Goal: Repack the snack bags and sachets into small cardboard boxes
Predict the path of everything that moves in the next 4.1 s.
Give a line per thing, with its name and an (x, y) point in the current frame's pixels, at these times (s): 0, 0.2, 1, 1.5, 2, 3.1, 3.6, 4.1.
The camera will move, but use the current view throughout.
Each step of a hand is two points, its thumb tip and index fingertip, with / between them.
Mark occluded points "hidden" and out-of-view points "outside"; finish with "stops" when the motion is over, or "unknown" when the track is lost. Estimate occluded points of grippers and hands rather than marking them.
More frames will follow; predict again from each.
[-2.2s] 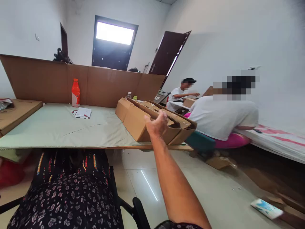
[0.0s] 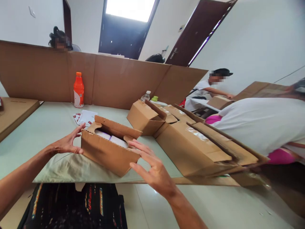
small cardboard box: (110, 148) (112, 144) (114, 142) (109, 144) (107, 146) (91, 140) (88, 131) (92, 134)
purple tissue pack: (119, 142) (119, 142) (119, 142) (119, 142) (116, 149) (104, 137) (100, 101) (87, 104)
left hand: (82, 152)/(85, 123) (85, 151)/(89, 122) (91, 150)/(94, 123) (88, 160)/(87, 127) (88, 165)/(88, 130) (79, 162)/(73, 130) (77, 153)/(68, 126) (79, 159)/(69, 131)
right hand: (130, 163)/(126, 152) (146, 137)/(137, 133) (116, 116)/(108, 119) (120, 161)/(109, 141) (122, 159)/(112, 147) (116, 142)/(104, 130) (101, 99)/(103, 92) (92, 101)/(92, 100)

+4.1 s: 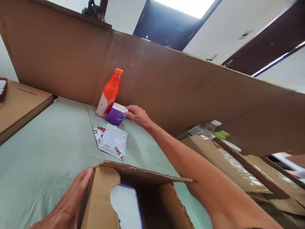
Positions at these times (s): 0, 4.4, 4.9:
small cardboard box: (136, 200) (44, 83) (44, 83)
small cardboard box: (219, 162) (227, 191) outside
right hand: (126, 111)/(124, 109) (256, 195)/(235, 180) unknown

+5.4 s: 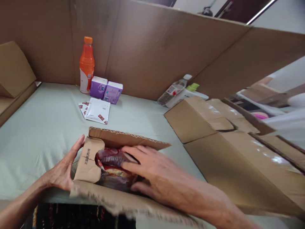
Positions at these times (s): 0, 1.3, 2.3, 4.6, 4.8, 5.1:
small cardboard box: (119, 173) (104, 157) (108, 152) hidden hidden hidden
red and pink snack bags: (114, 169) hidden (112, 108) (122, 111) stops
small cardboard box: (243, 172) (243, 172) (243, 172) hidden hidden (150, 165)
left hand: (85, 191)/(80, 136) (74, 180)/(66, 134) (77, 179)/(67, 134) (71, 149)/(72, 139) (71, 151)/(73, 141) (85, 183)/(79, 138)

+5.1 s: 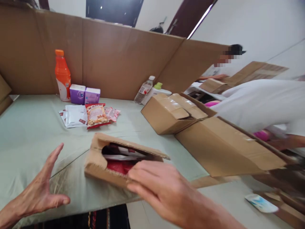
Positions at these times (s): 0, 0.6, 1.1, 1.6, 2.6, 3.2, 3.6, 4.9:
small cardboard box: (122, 162) (106, 170) (104, 168) (84, 160) (91, 163) (92, 168) (87, 162) (81, 162)
bunch of white sachets: (123, 153) (123, 153) (103, 164) (107, 86) (75, 113) stops
red snack bag: (119, 167) (119, 167) (119, 167) (119, 167) (84, 163) (95, 108) stops
left hand: (67, 195)/(58, 148) (76, 204)/(76, 147) (77, 198)/(77, 147) (58, 186)/(49, 144) (60, 190)/(50, 147) (51, 200)/(52, 148) (50, 193)/(54, 153) (45, 196)/(51, 165)
right hand: (133, 176)/(132, 186) (125, 173)/(110, 156) (114, 160)/(114, 168) (123, 91)/(125, 92) (97, 156)/(90, 160) (114, 121)/(115, 120) (117, 140)/(116, 133) (111, 169)/(105, 146)

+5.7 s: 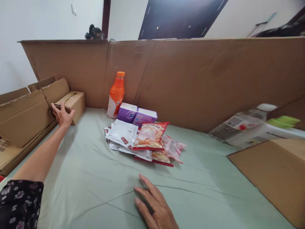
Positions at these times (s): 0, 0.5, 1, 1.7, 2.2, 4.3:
small cardboard box: (71, 107) hidden hidden hidden (90, 105) (90, 105)
small cardboard box: (272, 175) (272, 175) (272, 175) outside outside (148, 217)
right hand: (137, 199)/(132, 191) (130, 191)/(128, 180) (160, 188)/(156, 176) outside outside outside

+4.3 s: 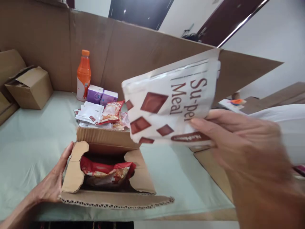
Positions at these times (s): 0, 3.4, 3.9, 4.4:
small cardboard box: (110, 170) hidden hidden (37, 113)
bunch of white sachets: (172, 102) (152, 136) stops
long cardboard box: (271, 176) (271, 176) (253, 169) (180, 192)
right hand: (183, 120)/(185, 121) (194, 135)/(201, 129) (271, 158)/(297, 176) (224, 221)/outside

